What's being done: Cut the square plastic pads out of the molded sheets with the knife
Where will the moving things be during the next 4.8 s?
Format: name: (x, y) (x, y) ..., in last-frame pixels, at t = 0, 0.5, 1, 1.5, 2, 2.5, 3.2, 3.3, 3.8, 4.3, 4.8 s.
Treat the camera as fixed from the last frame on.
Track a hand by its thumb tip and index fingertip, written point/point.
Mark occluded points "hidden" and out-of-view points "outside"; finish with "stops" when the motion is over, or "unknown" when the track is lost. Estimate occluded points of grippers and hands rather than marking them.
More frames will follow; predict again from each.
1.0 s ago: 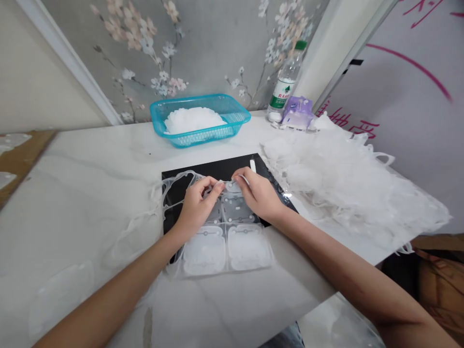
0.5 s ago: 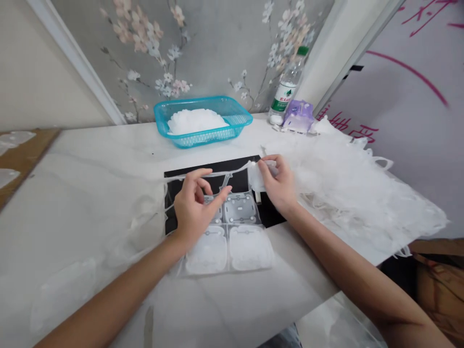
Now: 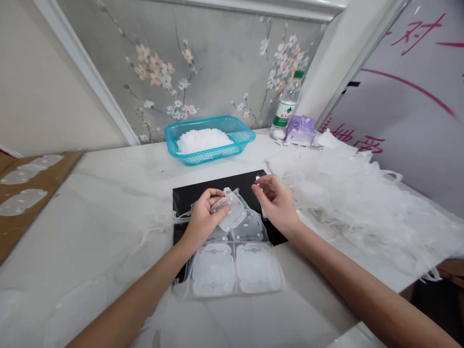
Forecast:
white craft knife: (262, 201) (271, 207) (288, 170) (281, 195) (272, 208) (267, 211) (248, 230) (251, 227) (263, 200) (262, 204) (270, 198)
square translucent plastic pad: (231, 210) (233, 214) (231, 215) (235, 219) (236, 218) (236, 219) (232, 218) (232, 218) (236, 222) stops
left hand: (233, 206)/(223, 197) (233, 210)/(234, 202) (235, 211)/(233, 193) (240, 215)/(240, 198) (238, 216)/(242, 198) (237, 217)/(243, 199) (238, 217)/(242, 199) (238, 216)/(242, 198) (242, 221)/(235, 187) (242, 214)/(231, 196) (244, 212)/(229, 198)
right hand: (253, 188)/(255, 188) (269, 196)/(266, 193) (277, 172)/(275, 180) (259, 199)/(255, 205) (252, 209)/(247, 210) (250, 211)/(245, 211) (243, 220)/(234, 219) (244, 218)/(237, 218) (251, 197)/(262, 193) (243, 209)/(254, 204) (248, 197)/(262, 199)

